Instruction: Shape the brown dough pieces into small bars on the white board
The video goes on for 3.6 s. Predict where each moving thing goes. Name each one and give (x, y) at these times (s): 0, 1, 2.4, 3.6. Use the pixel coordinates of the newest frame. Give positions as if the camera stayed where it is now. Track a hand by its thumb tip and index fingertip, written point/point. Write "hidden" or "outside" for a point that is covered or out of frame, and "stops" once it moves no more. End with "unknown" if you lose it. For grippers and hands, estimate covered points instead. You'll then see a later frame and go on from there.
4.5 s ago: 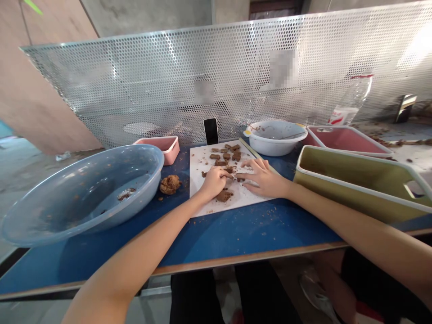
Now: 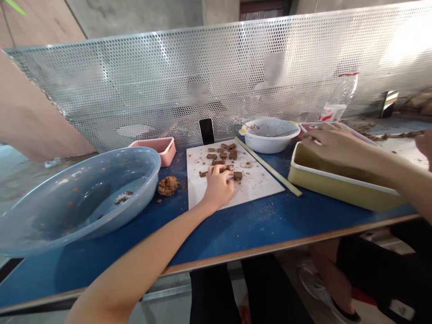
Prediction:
left hand: (228, 180)/(234, 177) (231, 184)/(241, 182) (224, 180)/(227, 171) (224, 179)/(227, 173)

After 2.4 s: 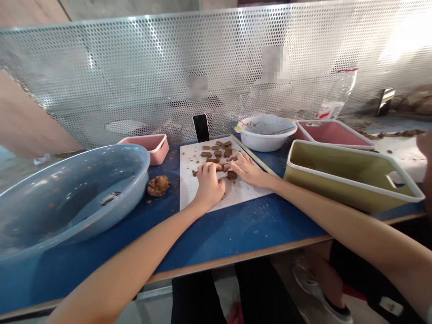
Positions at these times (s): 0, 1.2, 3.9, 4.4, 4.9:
right hand: (229, 164)/(225, 173) (228, 177)/(225, 177) unknown

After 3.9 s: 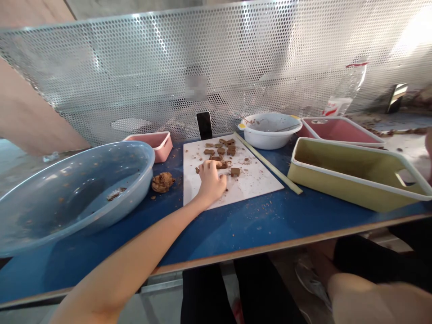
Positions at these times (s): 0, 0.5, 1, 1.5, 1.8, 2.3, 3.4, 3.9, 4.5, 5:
left hand: (220, 175)/(221, 167) (221, 176)/(222, 168) (222, 177)/(224, 169) (223, 177)/(230, 167) (222, 178)/(231, 167) (222, 177)/(228, 168) (223, 177)/(229, 169) (222, 178)/(228, 169) stops

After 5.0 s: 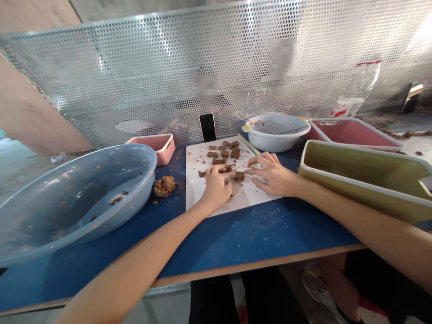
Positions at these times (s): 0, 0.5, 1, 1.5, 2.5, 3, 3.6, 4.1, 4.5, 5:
right hand: (251, 179)/(241, 175) (252, 181)/(239, 176) (248, 183)/(237, 170) (243, 181)/(238, 169) (237, 179)/(235, 173) (239, 179)/(239, 173) (240, 179)/(240, 174) (248, 180)/(246, 171) (244, 189)/(241, 182) (244, 188)/(242, 183)

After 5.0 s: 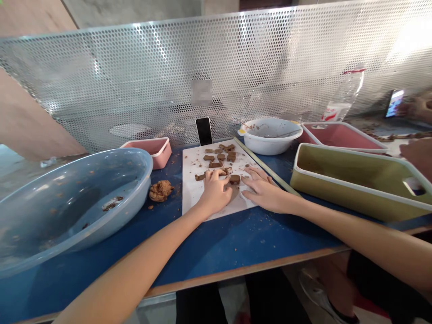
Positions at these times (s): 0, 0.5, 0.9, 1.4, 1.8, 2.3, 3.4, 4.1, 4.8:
left hand: (228, 187)/(232, 183) (228, 188)/(233, 186) (227, 187)/(232, 180) (226, 188)/(232, 181) (227, 188)/(233, 181) (224, 185)/(229, 175) (225, 185)/(228, 174) (225, 188)/(230, 186) (227, 190)/(233, 187)
right hand: (240, 191)/(238, 186) (238, 192)/(237, 189) (238, 188)/(237, 184) (236, 186)/(236, 184) (237, 187)/(234, 184) (235, 184)/(236, 174) (233, 180)/(238, 178) (246, 178)/(240, 177) (244, 182)/(235, 178)

